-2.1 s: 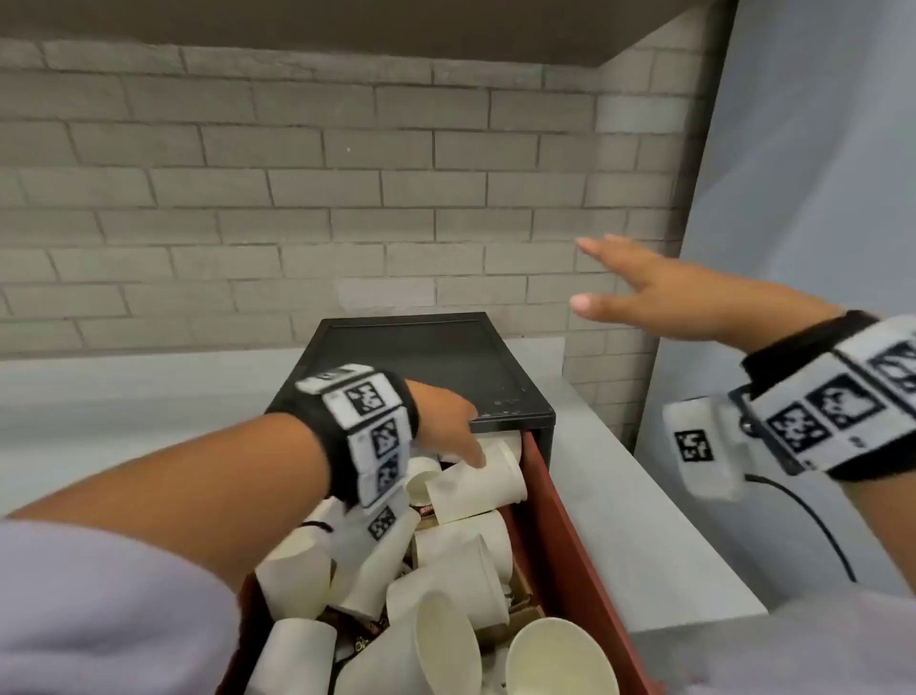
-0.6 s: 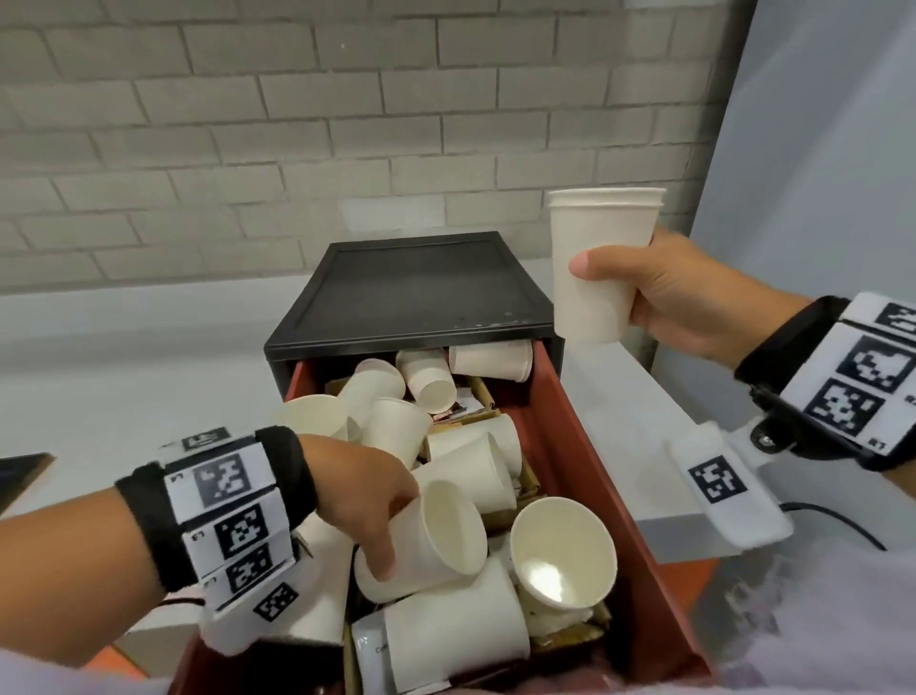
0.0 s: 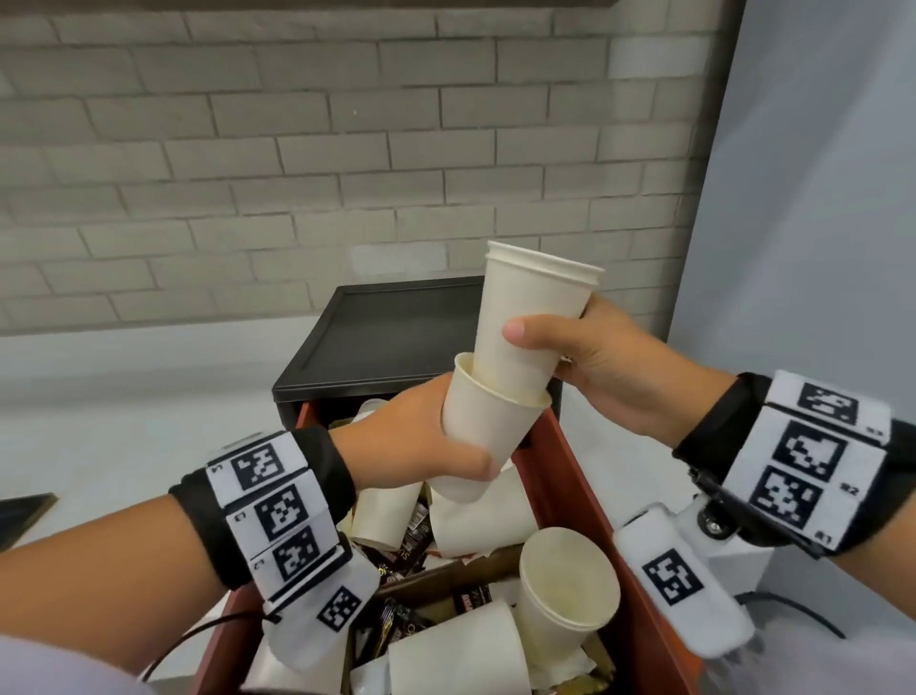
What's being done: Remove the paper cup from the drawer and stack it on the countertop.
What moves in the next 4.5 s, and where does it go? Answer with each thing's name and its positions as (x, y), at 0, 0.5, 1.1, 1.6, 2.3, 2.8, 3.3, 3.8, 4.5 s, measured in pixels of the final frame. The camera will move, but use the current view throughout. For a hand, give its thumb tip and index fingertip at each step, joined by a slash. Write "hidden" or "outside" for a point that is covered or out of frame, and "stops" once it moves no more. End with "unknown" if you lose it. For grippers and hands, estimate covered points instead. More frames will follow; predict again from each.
white paper cup: (527, 318) (396, 303) (385, 269) (353, 227) (373, 151) (522, 220) hidden hidden hidden
white paper cup: (484, 427) (397, 370) (391, 343) (365, 303) (397, 204) hidden hidden hidden hidden
white paper cup: (484, 519) (484, 519) (469, 468) (457, 426) (447, 285) (516, 293) (644, 385) (641, 404) (632, 435)
white paper cup: (468, 479) (468, 479) (468, 479) (468, 479) (468, 479) (468, 479) (483, 490) (488, 492) (517, 360)
left hand: (509, 471)/(511, 404) (419, 407)/(413, 331) (402, 342)/(401, 295) (381, 288)/(371, 259) (440, 210)/(426, 195) (553, 322)/(551, 284) (521, 489)/(502, 424) (508, 524)/(501, 468) (533, 363)/(520, 323)
right hand: (498, 342)/(492, 302) (476, 476)/(462, 401) unknown

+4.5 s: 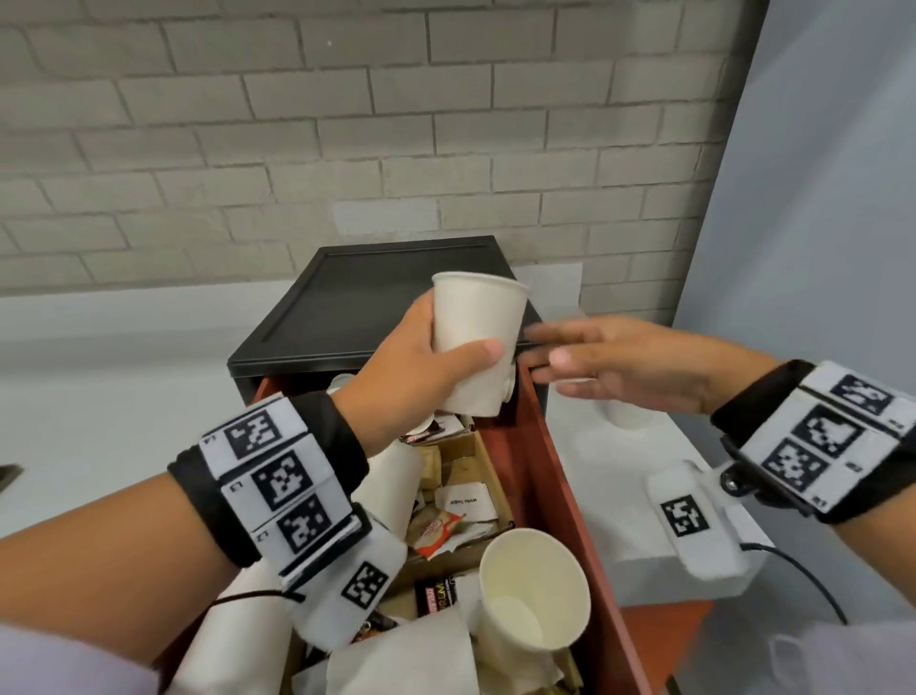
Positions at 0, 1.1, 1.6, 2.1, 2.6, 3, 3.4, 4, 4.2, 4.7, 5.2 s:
white paper cup: (475, 344) (535, 368) (420, 296) (514, 244) (550, 251) (484, 303) hidden hidden hidden hidden hidden
white paper cup: (530, 602) (494, 490) (438, 387) (528, 326) (544, 334) (492, 339) hidden hidden hidden hidden hidden
white paper cup: (404, 659) (404, 659) (404, 659) (397, 694) (444, 504) (476, 439) (582, 387) (604, 419) (596, 410) (563, 385) (563, 385)
white paper cup: (389, 490) (389, 490) (389, 490) (389, 490) (389, 490) (389, 490) (389, 490) (401, 495) (412, 475) (448, 428) (413, 359)
left hand: (502, 345)/(491, 295) (529, 503)/(544, 431) (458, 408)/(456, 314) (453, 690)/(470, 589) (503, 519)/(481, 449) (529, 437)/(487, 346) (451, 451)/(430, 392) (430, 498)/(373, 424) (441, 478)/(392, 421) (487, 431)/(450, 384) (384, 375)/(394, 355)
right hand: (534, 373)/(512, 345) (533, 357)/(509, 308) (431, 415)/(412, 342) (492, 330)/(488, 279) (517, 328)/(516, 285) (490, 383)/(466, 325) (559, 367)/(560, 325) (572, 429)/(598, 393) (576, 429)/(613, 397) (599, 382)/(600, 373) (347, 360)/(366, 322)

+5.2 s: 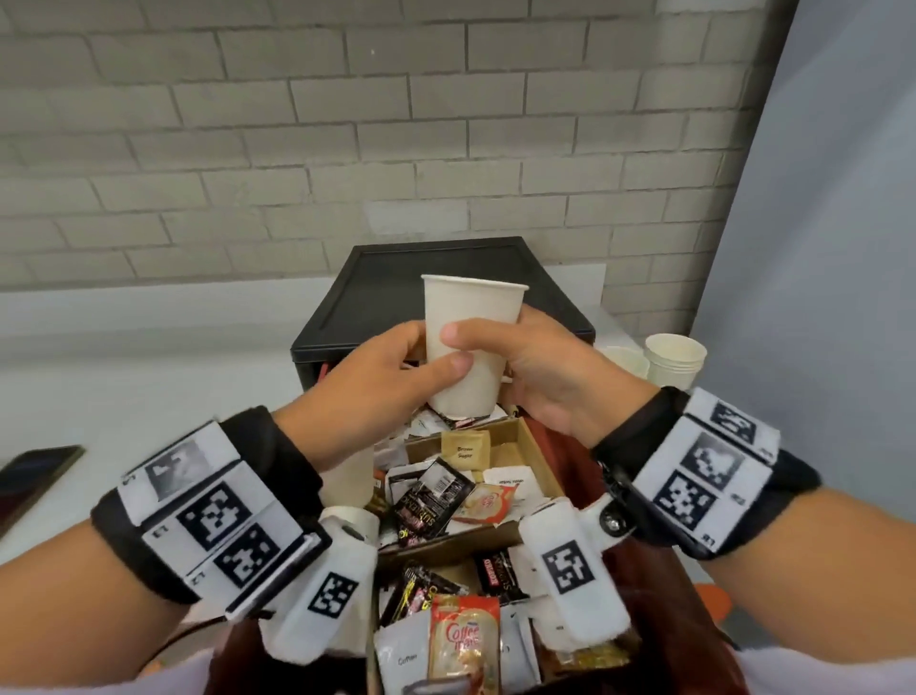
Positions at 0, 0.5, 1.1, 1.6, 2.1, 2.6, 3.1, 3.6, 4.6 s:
white paper cup: (468, 345) (474, 361) (513, 358) (557, 250) (476, 250) (471, 274) (473, 285) (518, 278) hidden
white paper cup: hidden (314, 616) (414, 504) (469, 338) (469, 332) (475, 348) (473, 354) (512, 347) (493, 283)
white paper cup: (348, 480) (348, 480) (348, 480) (348, 480) (348, 480) (338, 450) (406, 465) (455, 482) (484, 340)
left hand: (474, 350)/(471, 335) (378, 544)/(357, 495) (432, 429)/(387, 442) (443, 350)/(432, 345) (491, 392)/(481, 334) (343, 475)/(316, 384) (406, 462)/(392, 408) (471, 485)/(447, 434) (475, 397)/(484, 322)
right hand: (436, 337)/(443, 306) (451, 336)/(460, 303) (488, 342)/(493, 311) (519, 274)/(528, 261) (454, 316)/(461, 279) (453, 354)/(455, 302) (456, 348)/(460, 308) (484, 336)/(493, 303) (470, 363)/(470, 320)

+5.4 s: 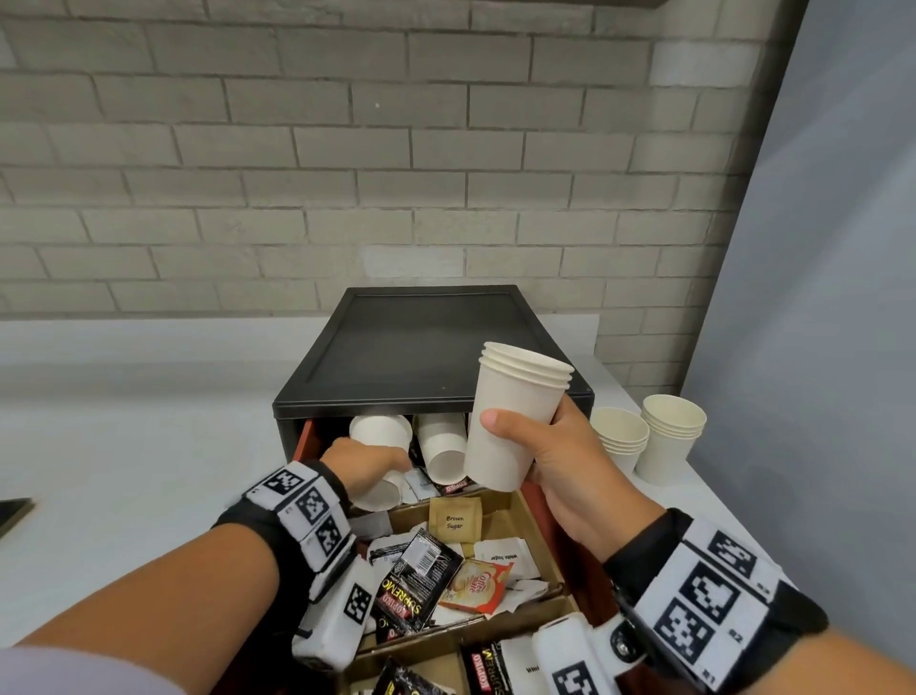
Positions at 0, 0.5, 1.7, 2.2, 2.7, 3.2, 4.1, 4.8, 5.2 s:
white paper cup: (512, 418) (520, 385) hidden hidden hidden hidden hidden hidden hidden
white paper cup: (379, 459) (458, 484) (730, 467) (716, 506) (745, 532) stops
white paper cup: (442, 447) hidden (446, 450) (441, 467) (494, 454) (605, 381) (634, 386) (622, 333) hidden
white paper cup: hidden hidden (544, 429) (544, 429) (544, 429) (544, 429) (525, 455) (583, 393) (671, 443)
left hand: (405, 463)/(362, 455) (478, 545)/(461, 477) (469, 429)/(425, 443) (461, 472)/(434, 471) (517, 492)/(501, 444) (547, 484)/(531, 434) (520, 480)/(495, 466) (595, 462)/(573, 397) (508, 465)/(501, 429)
right hand: (479, 418)/(504, 377) (479, 392)/(509, 347) (681, 472)/(683, 427) (689, 545)/(699, 507) (643, 445)/(635, 453) (578, 355)/(584, 336) (608, 352)/(619, 332) (582, 430)/(560, 368) (635, 468)/(638, 399)

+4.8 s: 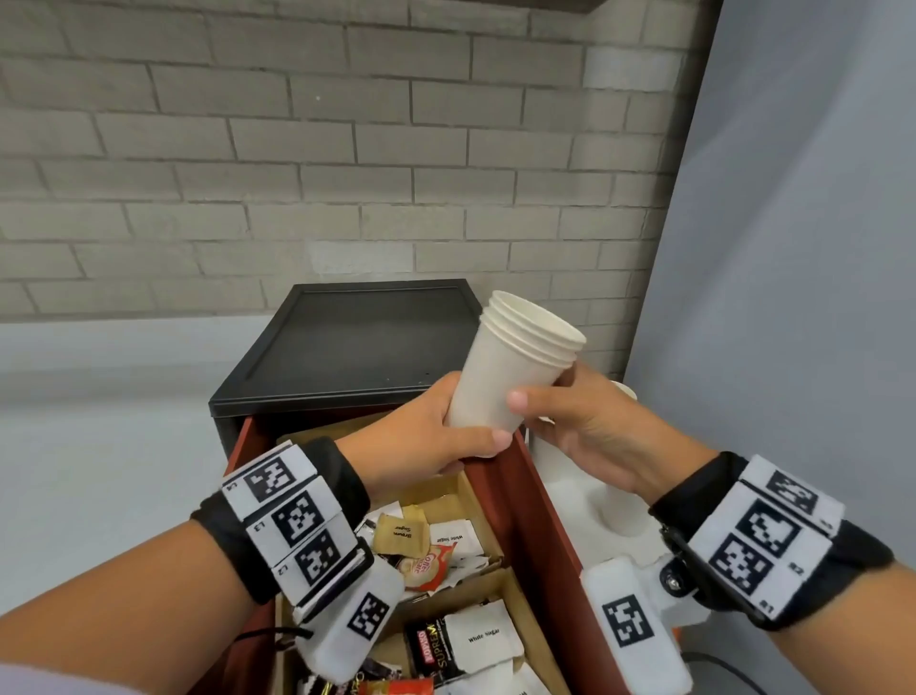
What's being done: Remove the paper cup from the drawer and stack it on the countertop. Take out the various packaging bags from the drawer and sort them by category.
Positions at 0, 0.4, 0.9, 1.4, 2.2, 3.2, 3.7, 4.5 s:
white paper cup: (504, 375) (592, 420) (572, 476) (572, 466) stops
bunch of black and white sachets: hidden (408, 459) (408, 459) (408, 459) (408, 459) (380, 447) stops
left hand: (519, 440)/(504, 381) (446, 450)/(440, 416) (365, 532)/(327, 492) (363, 512)/(331, 498) (351, 467)/(348, 464) (362, 427)/(365, 442) (379, 435)/(391, 449) (390, 422)/(403, 438)
right hand: (503, 409)/(485, 354) (559, 445)/(567, 382) (545, 514)/(559, 469) (588, 529)/(609, 497) (506, 377)/(466, 372) (392, 435)/(406, 449) (362, 460)/(381, 434) (364, 450)/(366, 439)

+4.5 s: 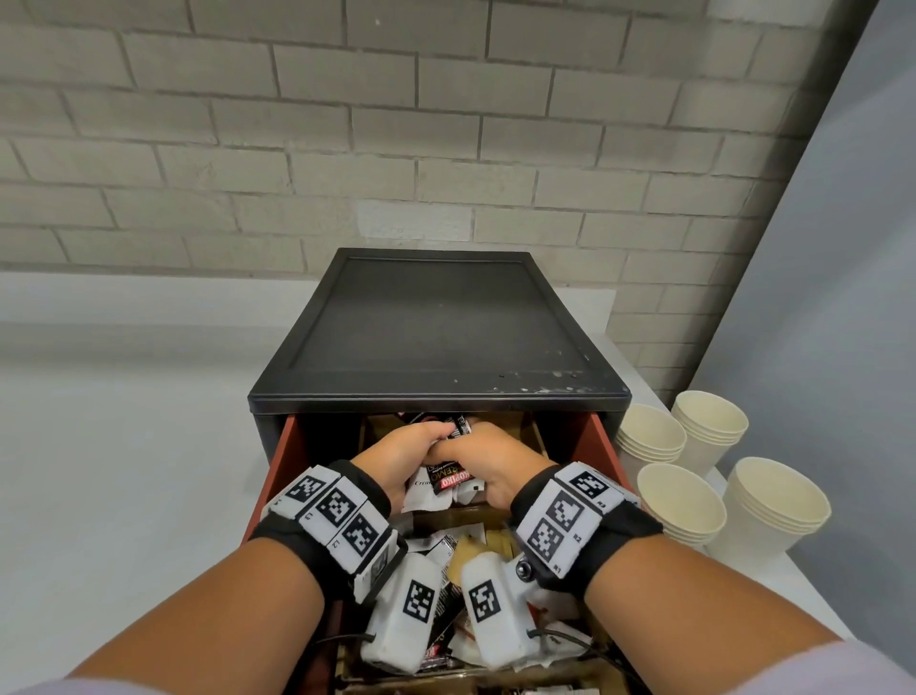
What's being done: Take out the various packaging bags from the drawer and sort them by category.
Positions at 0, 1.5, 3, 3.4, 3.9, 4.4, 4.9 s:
bunch of black and white sachets: (444, 470) outside stops
black coffee sachet: hidden (419, 499) (437, 488) (439, 476) (446, 484) (494, 479) (508, 480)
black coffee sachet: hidden (501, 574) (514, 588) (455, 584) (464, 584) (472, 583) (475, 582)
left hand: (454, 430)/(466, 449) (446, 642)/(463, 605) (430, 483)/(420, 486) (443, 490)/(426, 473) (467, 481)/(439, 478) (514, 491)/(487, 492) (525, 452)/(502, 468)
right hand: (422, 462)/(424, 446) (500, 689)/outside (482, 557)/(505, 545) (420, 647)/(435, 557) (418, 588)/(447, 550) (477, 590)/(462, 548) (473, 589)/(471, 566)

